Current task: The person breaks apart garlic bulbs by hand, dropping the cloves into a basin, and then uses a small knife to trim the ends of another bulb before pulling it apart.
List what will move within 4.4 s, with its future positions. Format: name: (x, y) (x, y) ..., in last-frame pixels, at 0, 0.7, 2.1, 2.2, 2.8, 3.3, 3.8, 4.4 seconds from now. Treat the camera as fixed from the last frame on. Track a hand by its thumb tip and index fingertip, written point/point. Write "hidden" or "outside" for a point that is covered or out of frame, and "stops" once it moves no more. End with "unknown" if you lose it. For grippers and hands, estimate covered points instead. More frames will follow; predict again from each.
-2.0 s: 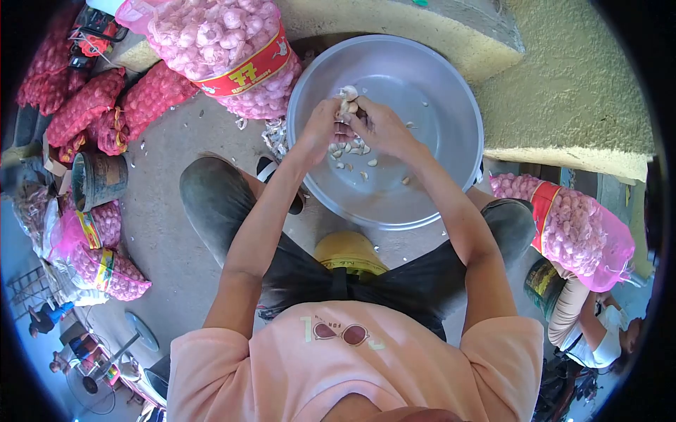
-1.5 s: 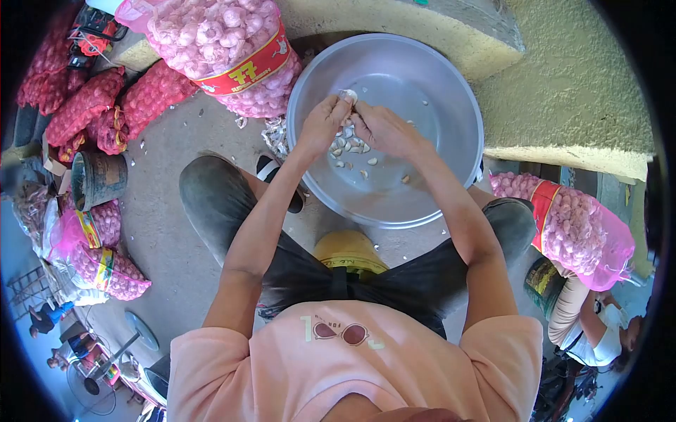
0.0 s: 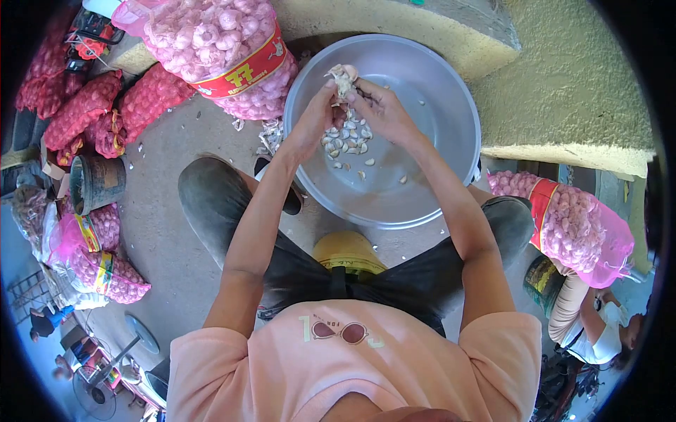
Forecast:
garlic bulb: (342, 82) (344, 92) (345, 97) (345, 98) (351, 104) (352, 105) (372, 87) (355, 92)
left hand: (334, 80)/(353, 92) (337, 80)/(353, 102) (341, 82)/(354, 107) (341, 81)/(356, 102) (347, 89)/(357, 108) (352, 100)/(358, 111) (357, 124)/(360, 122) (353, 91)/(359, 86)
right hand: (349, 97)/(345, 87) (348, 107)/(346, 103) (350, 105)/(345, 100) (349, 103)/(344, 97) (350, 107)/(351, 102) (359, 98)/(356, 102) (382, 83)/(374, 87) (360, 91)/(358, 86)

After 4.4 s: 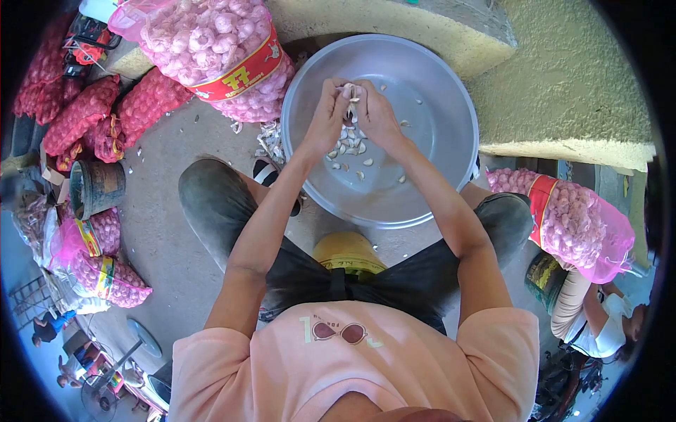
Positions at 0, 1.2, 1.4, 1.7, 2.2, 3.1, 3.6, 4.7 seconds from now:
left hand: (349, 91)/(355, 86) (337, 84)/(338, 86) (338, 89)/(335, 93) (333, 84)/(335, 90) (346, 90)/(345, 97) (340, 88)/(355, 113) (342, 142)/(330, 145) outside
right hand: (356, 91)/(354, 87) (345, 93)/(350, 94) (346, 96)/(352, 96) (334, 107)/(353, 101) (354, 96)/(353, 100) (357, 89)/(352, 106) (354, 116)/(357, 130) (334, 134)/(337, 140)

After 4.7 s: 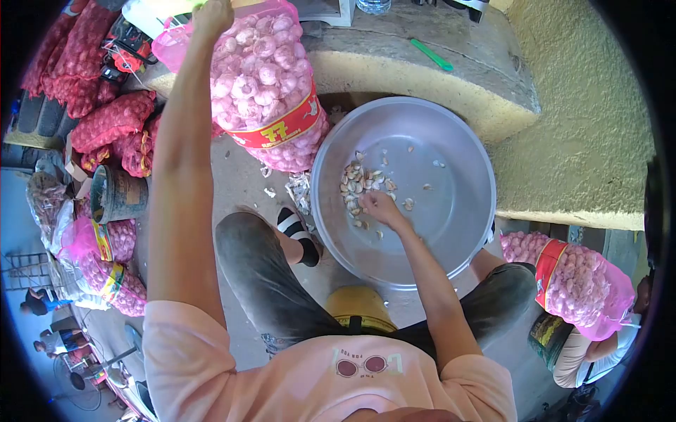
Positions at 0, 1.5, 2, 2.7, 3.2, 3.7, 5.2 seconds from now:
garlic bulb: hidden (231, 131) (265, 122) (239, 137) (245, 130) (252, 123) (266, 107)
green utility knife: (431, 55) (426, 50) (412, 58) (256, 147) (263, 147) (274, 154) (277, 124)
left hand: (225, 5)/outside (210, 130)/(224, 118) (247, 115)/(266, 110) (229, 133)/(235, 129) (236, 131)/(249, 119) (250, 129)/(266, 118) (264, 110)/(267, 103)
right hand: (362, 197)/(363, 202) (425, 61)/(432, 47) (412, 70)/(414, 70) (274, 148)/(272, 162) (275, 146)/(269, 138) (271, 143)/(265, 129) (279, 116)/(269, 108)

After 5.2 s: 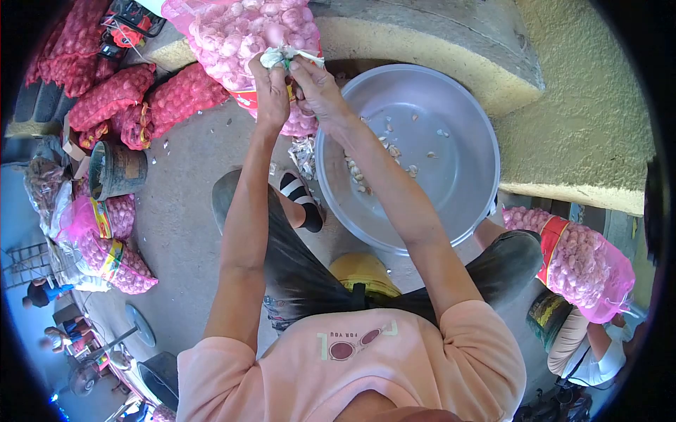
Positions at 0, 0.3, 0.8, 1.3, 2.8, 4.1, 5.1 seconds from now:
garlic bulb: (277, 59) (276, 59) (280, 60) (320, 41) (309, 38) (317, 40) (322, 42)
green utility knife: (290, 70) (297, 89) (313, 59) (340, 34) (337, 26) (339, 25) (347, 39)
left hand: (275, 62)/(277, 57) (277, 62)/(272, 58) (271, 60)/(281, 58) (324, 35)/(329, 43) (309, 24)/(324, 31) (328, 38)/(320, 36) (323, 44)/(320, 36)
right hand: (291, 65)/(280, 60) (293, 60)/(283, 64) (292, 57)/(290, 62) (332, 36)/(334, 40) (313, 30)/(314, 28) (323, 28)/(324, 24) (322, 32)/(328, 40)

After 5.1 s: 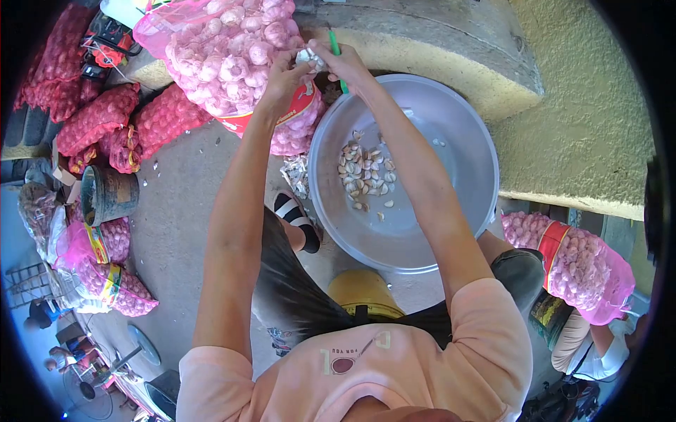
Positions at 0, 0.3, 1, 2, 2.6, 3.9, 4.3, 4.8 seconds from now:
garlic bulb: (309, 59) (320, 50) (296, 50) (287, 51) (284, 49) (288, 61) (307, 57) (300, 57)
green utility knife: (337, 55) (341, 61) (403, 121) (373, 130) (376, 125) (326, 61) (334, 53) (339, 63)
left hand: (311, 62)/(307, 52) (318, 55)/(319, 40) (294, 49)/(292, 47) (283, 51)/(283, 47) (278, 49)/(279, 48) (280, 55)/(284, 54) (303, 50)/(307, 43) (297, 48)/(296, 46)
right hand: (309, 49)/(316, 57) (323, 54)/(322, 61) (402, 129)/(403, 122) (373, 137)/(373, 129) (367, 126)/(371, 123) (300, 50)/(297, 56) (311, 42)/(311, 52) (323, 72)/(335, 72)

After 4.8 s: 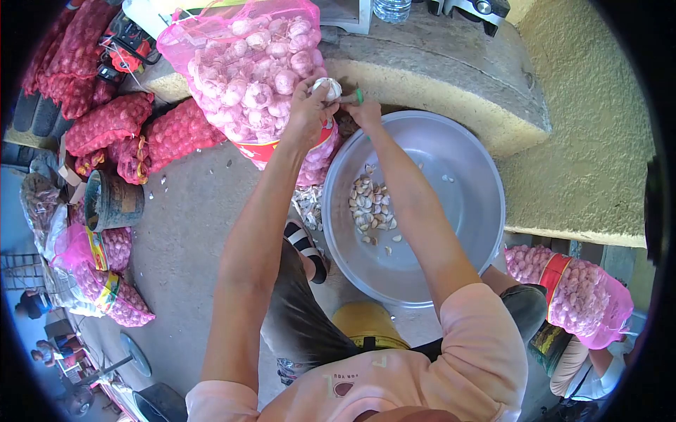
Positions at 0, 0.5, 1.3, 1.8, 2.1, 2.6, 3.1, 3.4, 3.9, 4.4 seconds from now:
green utility knife: (358, 97) (361, 89) (360, 86) (356, 80) (365, 99) (370, 99) (357, 84) (355, 82) (362, 90) (351, 89)
left hand: (324, 82)/(322, 79) (326, 80)/(319, 80) (325, 78)/(325, 73) (334, 83)/(329, 76) (329, 77)/(323, 72) (320, 78)/(325, 72) (326, 80)/(323, 74) (326, 80)/(324, 74) (320, 84)/(326, 72) (342, 84)/(329, 77)
right hand: (342, 105)/(353, 106) (335, 81)/(334, 83) (342, 73)/(341, 83) (333, 68)/(334, 77) (351, 90)/(352, 95) (350, 86)/(349, 89) (342, 79)/(343, 77) (343, 78)/(344, 78) (350, 83)/(350, 91) (332, 76)/(334, 90)

